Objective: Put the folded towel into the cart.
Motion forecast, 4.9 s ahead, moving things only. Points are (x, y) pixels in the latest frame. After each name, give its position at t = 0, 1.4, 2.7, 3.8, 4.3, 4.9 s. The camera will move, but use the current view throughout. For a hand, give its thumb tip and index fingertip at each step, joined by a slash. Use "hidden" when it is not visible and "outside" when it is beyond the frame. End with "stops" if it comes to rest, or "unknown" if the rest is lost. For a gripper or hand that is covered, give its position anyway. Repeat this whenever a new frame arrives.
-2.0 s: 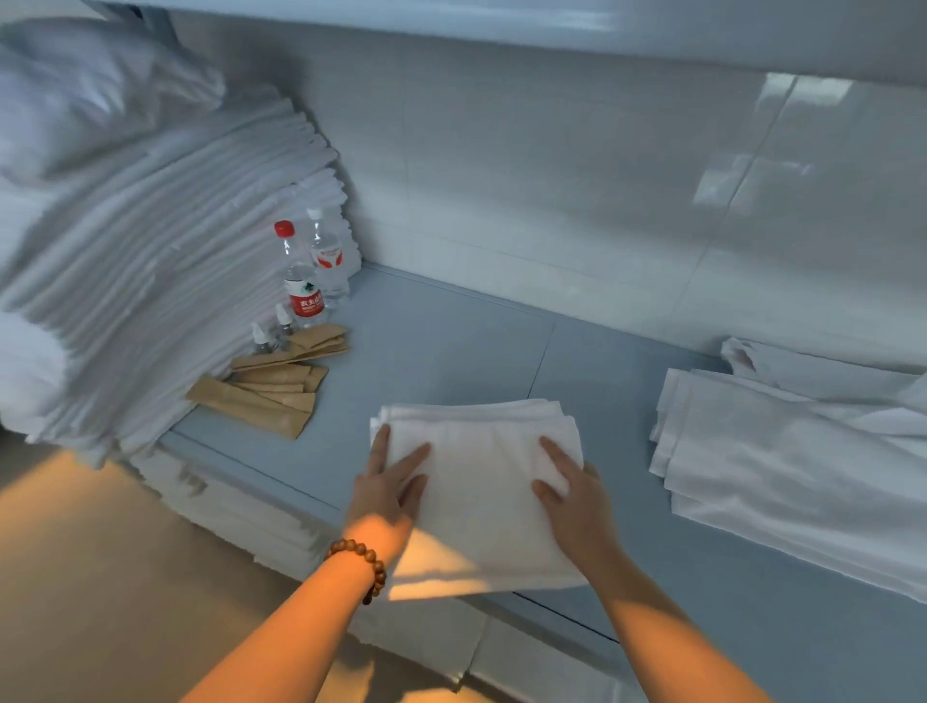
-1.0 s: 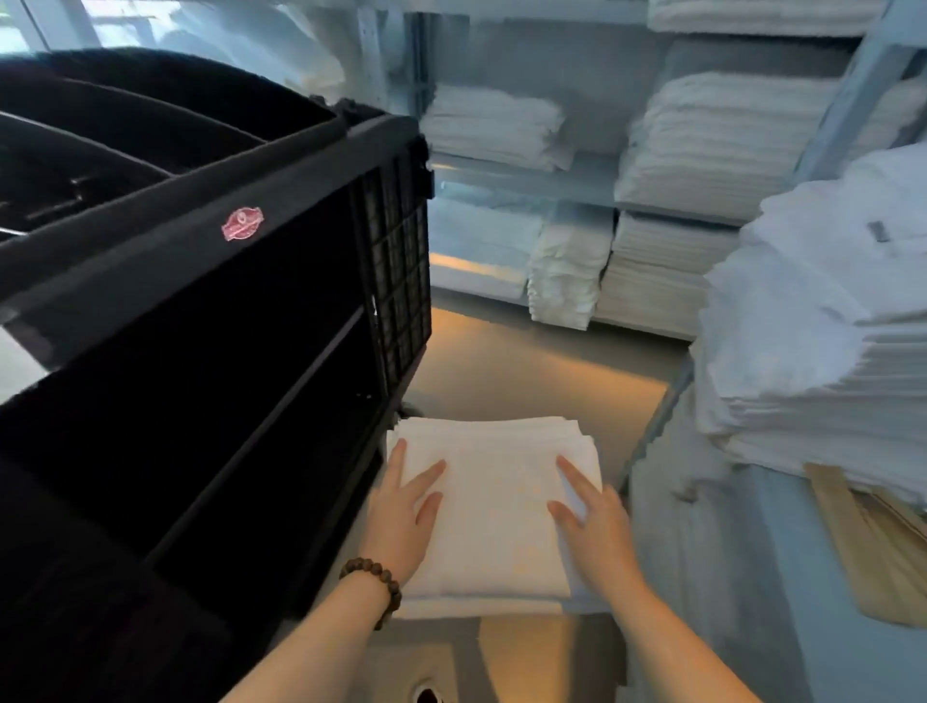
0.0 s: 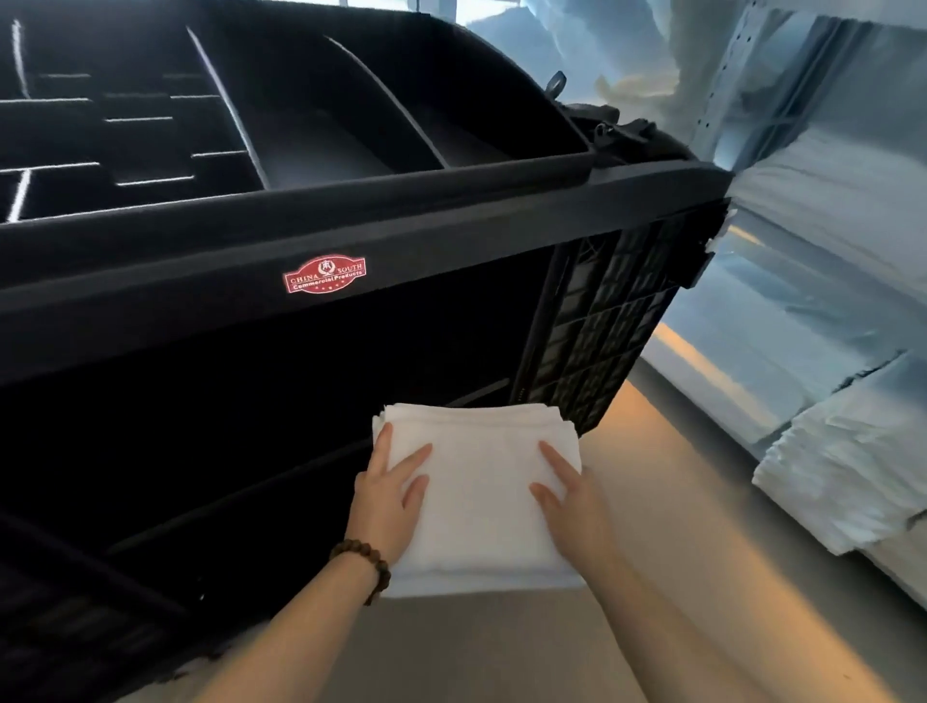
small folded white towel: (478, 497) (457, 383) (451, 374) (444, 340) (445, 341) (460, 330)
left hand: (423, 474)/(432, 446) (424, 378)/(418, 365) (439, 433)/(432, 377) (452, 355)/(425, 336) (423, 364)/(400, 347) (468, 409)/(437, 388)
right hand: (537, 475)/(546, 435) (475, 362)/(464, 342) (483, 428)/(444, 378) (448, 351)/(438, 331) (452, 342)/(455, 322) (506, 392)/(502, 368)

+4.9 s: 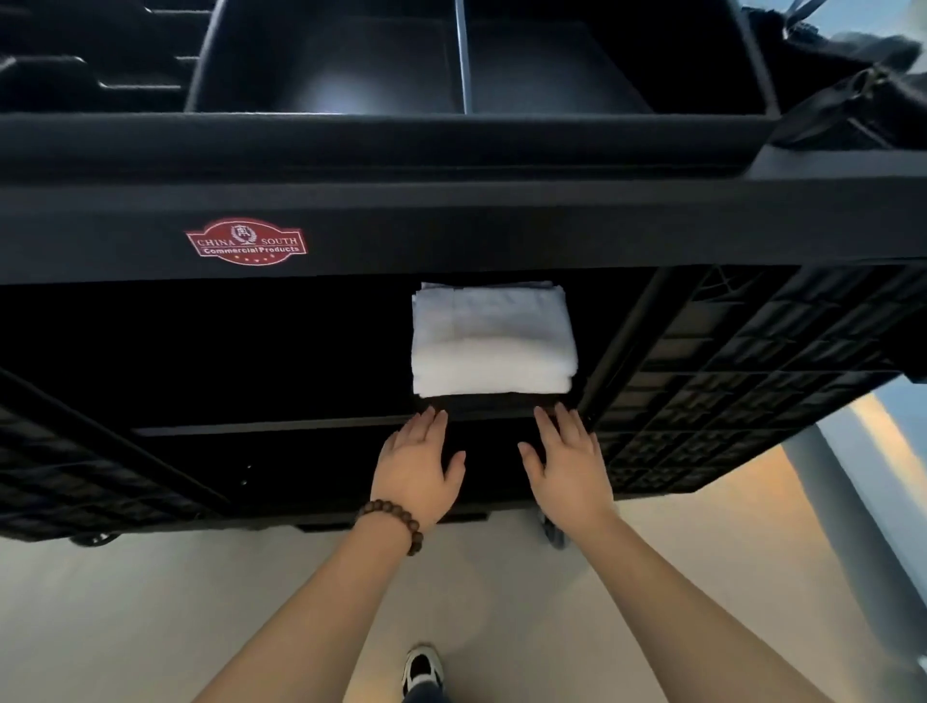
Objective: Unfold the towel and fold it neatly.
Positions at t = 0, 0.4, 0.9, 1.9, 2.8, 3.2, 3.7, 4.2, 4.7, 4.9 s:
left hand: (461, 444)/(442, 402) (586, 492)/(569, 442) (742, 584)/(756, 530) outside unknown
right hand: (525, 441)/(540, 405) (663, 518)/(684, 489) (804, 685)/(850, 677) unknown

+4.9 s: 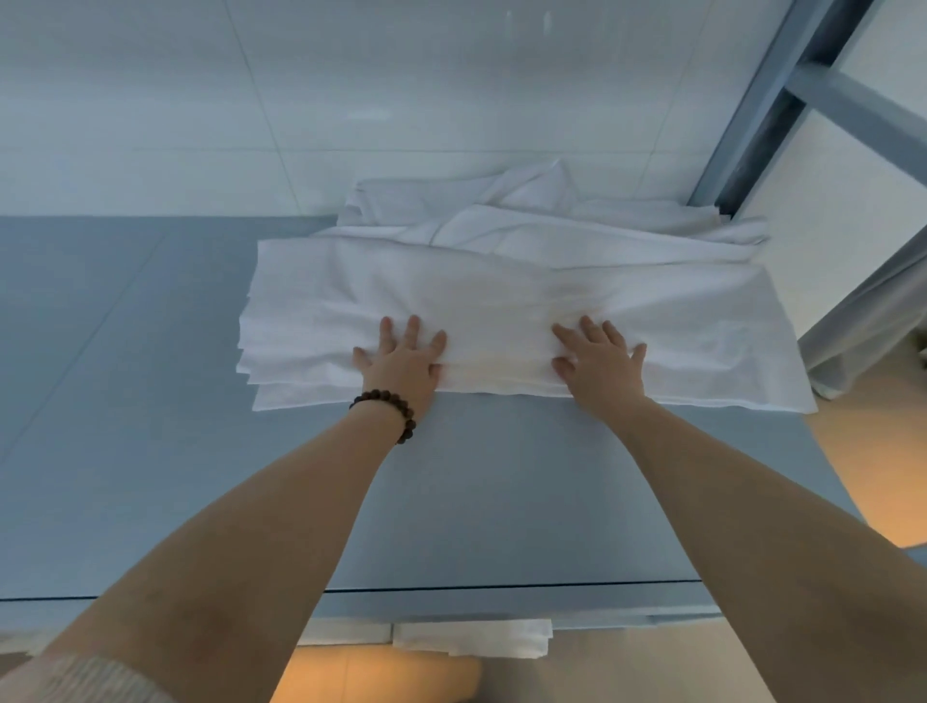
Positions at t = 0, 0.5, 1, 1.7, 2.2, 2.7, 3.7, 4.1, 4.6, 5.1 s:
large white towel: (519, 316) (497, 383) (408, 439) (182, 430) (146, 406) (149, 398) outside outside outside outside
left hand: (432, 360)/(442, 331) (392, 432)/(409, 397) (285, 498)/(309, 453) (44, 480)/(87, 440) (98, 492)/(117, 417) (138, 490)/(149, 416) outside outside outside outside
right hand: (559, 356)/(558, 323) (548, 432)/(540, 384) (460, 493)/(456, 432) (220, 483)/(227, 424) (173, 496)/(201, 453) (204, 464)/(201, 452) (138, 428)/(84, 357) (99, 648)/(40, 571) outside outside

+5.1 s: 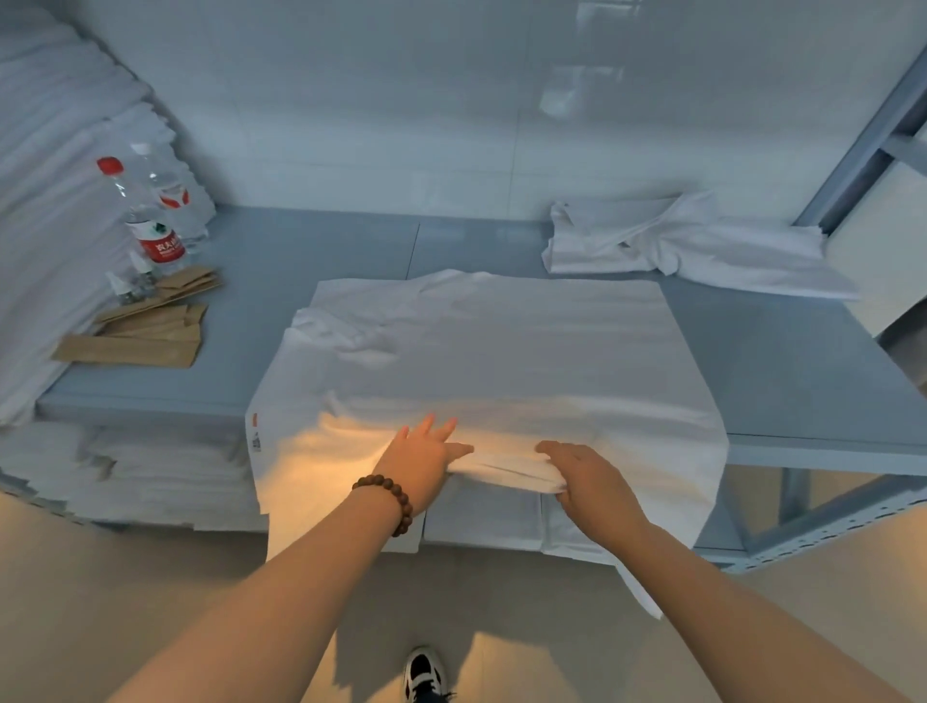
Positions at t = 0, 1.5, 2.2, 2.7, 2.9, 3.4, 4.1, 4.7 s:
large white towel: (490, 384) (474, 377) (468, 361) (460, 357) (457, 350) (435, 356) (432, 354) (431, 343)
left hand: (425, 453)/(472, 435) (426, 367)/(416, 340) (390, 327)/(379, 302) (386, 330)/(370, 306) (378, 336)/(360, 310) (370, 332)/(355, 303) (365, 336)/(359, 315) (361, 345)/(360, 307)
right hand: (547, 484)/(534, 443) (444, 362)/(442, 337) (411, 345)/(407, 323) (403, 335)/(398, 315) (374, 303)/(364, 283) (357, 281)/(356, 280) (347, 291)/(348, 270) (378, 325)/(375, 323)

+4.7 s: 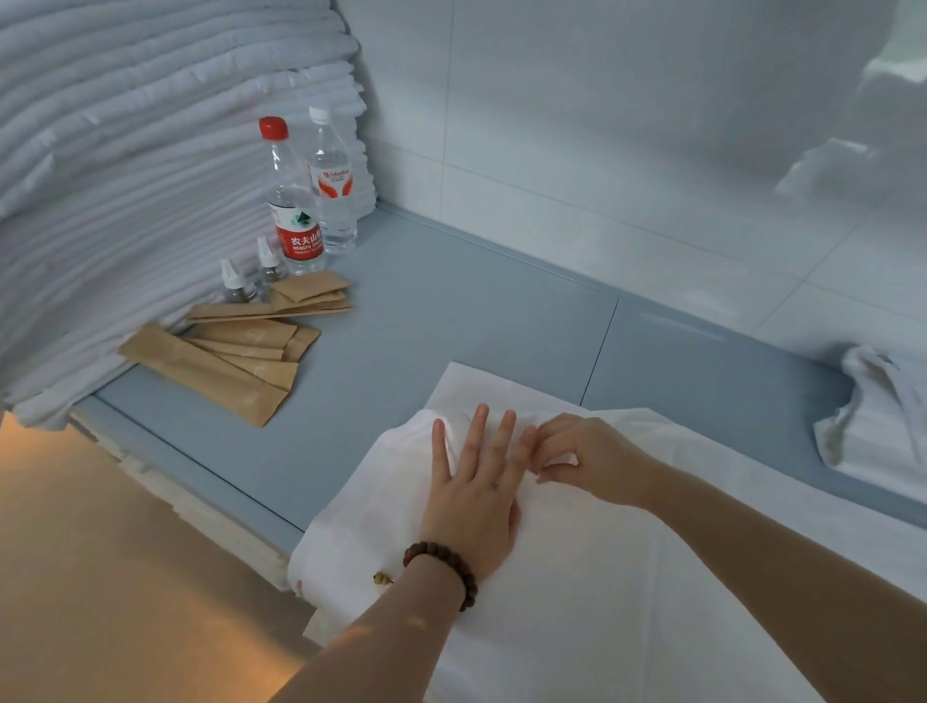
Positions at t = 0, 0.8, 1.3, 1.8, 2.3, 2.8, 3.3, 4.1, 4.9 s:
large white towel: (623, 558) (600, 544) (608, 542) (603, 554) (597, 542) (590, 534) (611, 544) (595, 549) (649, 585)
left hand: (500, 499)/(518, 433) (506, 496)/(513, 440) (496, 493)/(480, 413) (497, 493)/(491, 415) (502, 489)/(492, 419) (523, 489)/(497, 423) (520, 490)/(486, 415) (526, 482)/(507, 418) (541, 475)/(503, 416)
right hand: (537, 474)/(533, 469) (490, 378)/(493, 370) (519, 448)/(498, 398) (533, 455)/(498, 392) (506, 359)/(510, 359) (497, 367)/(485, 341) (525, 447)/(511, 419) (524, 416)/(514, 383) (678, 538)/(676, 487)

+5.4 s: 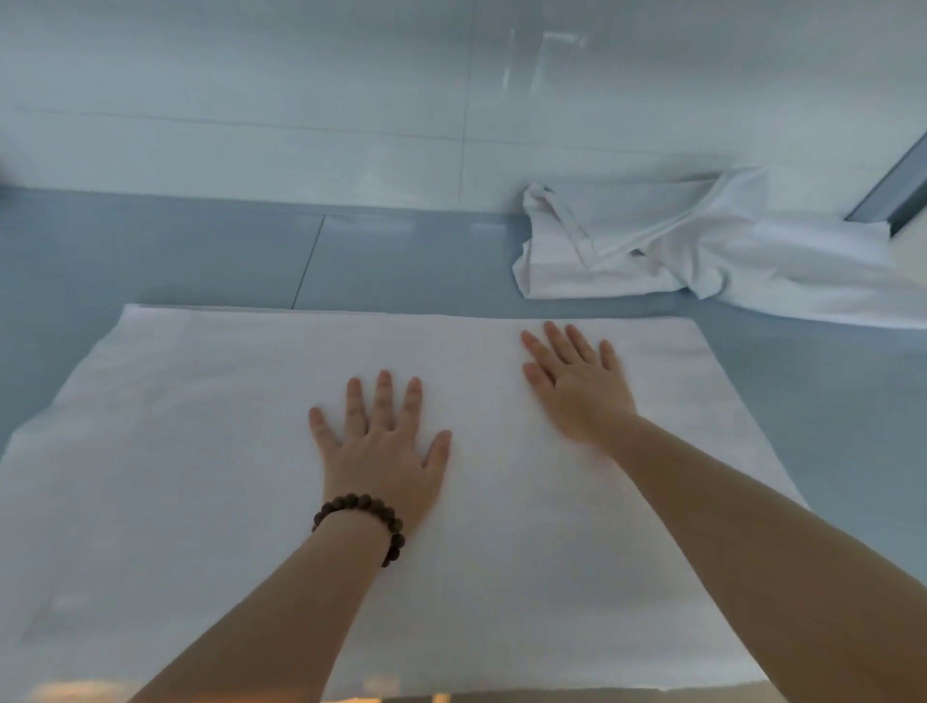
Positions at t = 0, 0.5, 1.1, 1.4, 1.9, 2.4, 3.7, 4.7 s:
large white towel: (413, 471) (430, 474) (446, 482) (363, 488) (273, 482) (268, 455) (262, 470) (275, 487)
left hand: (440, 428)/(411, 373) (443, 428)/(414, 374) (440, 434)/(418, 377) (305, 450)/(292, 386) (203, 489)/(188, 418) (203, 425)/(195, 365) (41, 421)/(17, 373) (130, 498)/(131, 432)
right hand: (531, 363)/(528, 329) (577, 378)/(580, 339) (461, 465)/(466, 410) (365, 475)/(384, 414) (273, 473)/(310, 409) (258, 418)/(297, 366) (164, 456)/(191, 403) (353, 476)/(378, 424)

